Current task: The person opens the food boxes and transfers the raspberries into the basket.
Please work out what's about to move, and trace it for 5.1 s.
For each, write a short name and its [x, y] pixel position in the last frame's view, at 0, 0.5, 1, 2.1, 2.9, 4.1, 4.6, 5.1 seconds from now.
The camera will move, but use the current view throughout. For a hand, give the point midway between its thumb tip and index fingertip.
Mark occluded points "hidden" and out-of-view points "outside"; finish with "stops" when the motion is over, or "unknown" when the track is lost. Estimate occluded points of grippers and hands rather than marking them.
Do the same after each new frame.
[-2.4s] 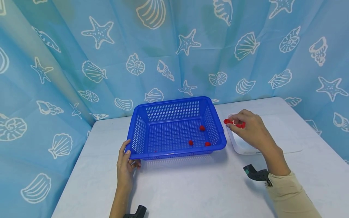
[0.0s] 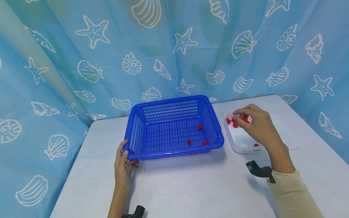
red raspberry: [236, 125] [236, 125] [236, 125] [236, 125] [235, 123] [232, 118] [231, 117] [227, 118]
right hand: [235, 116] [238, 118] [238, 120] [237, 122] [237, 123] [235, 118] [234, 118] [231, 118]

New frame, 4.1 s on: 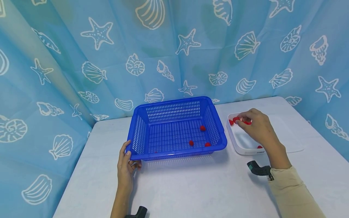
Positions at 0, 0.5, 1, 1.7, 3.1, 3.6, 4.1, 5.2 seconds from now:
red raspberry: [236, 119] [234, 119] [230, 119] [224, 121] [214, 127] [197, 143] stops
right hand: [238, 119] [237, 119] [234, 119] [227, 121] [217, 127] [217, 127] [226, 122] [243, 119]

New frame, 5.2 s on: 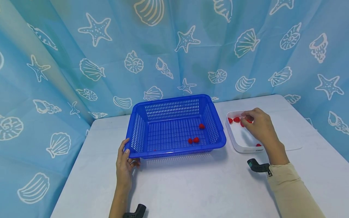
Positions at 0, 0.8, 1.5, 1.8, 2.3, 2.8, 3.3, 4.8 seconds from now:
right hand: [242, 117] [243, 120] [243, 122] [244, 123] [244, 123] [242, 126] [242, 126] [240, 121]

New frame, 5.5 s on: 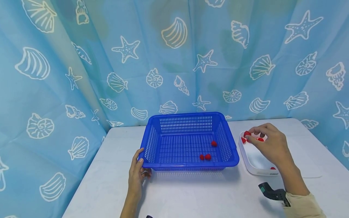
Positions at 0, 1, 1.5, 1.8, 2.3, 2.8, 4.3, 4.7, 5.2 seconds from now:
red raspberry: [247, 134] [234, 139] [228, 142] [211, 159] hidden hidden hidden hidden hidden
right hand: [249, 134] [235, 138] [229, 142] [230, 140] [247, 132] [251, 132] [247, 137] [246, 138] [244, 138]

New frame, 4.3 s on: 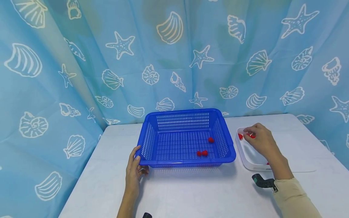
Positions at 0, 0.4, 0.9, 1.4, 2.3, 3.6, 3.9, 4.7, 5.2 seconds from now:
red raspberry: [240, 136] [240, 136] [240, 136] [240, 136] [241, 136] [241, 129] [234, 130] [223, 136] [205, 157]
right hand: [244, 133] [243, 135] [241, 134] [241, 135] [241, 134] [243, 129] [237, 130] [226, 134] [231, 131]

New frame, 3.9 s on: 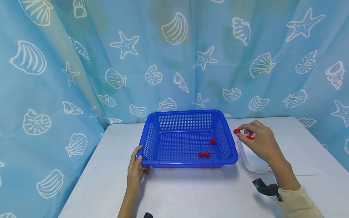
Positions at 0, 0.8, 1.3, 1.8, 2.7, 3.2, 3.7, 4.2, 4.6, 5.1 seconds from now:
red raspberry: [237, 131] [225, 137] [207, 158] stops
right hand: [239, 132] [229, 136] [233, 133] [240, 130] [249, 131] [251, 134] [251, 136] [251, 136] [250, 138] [249, 138]

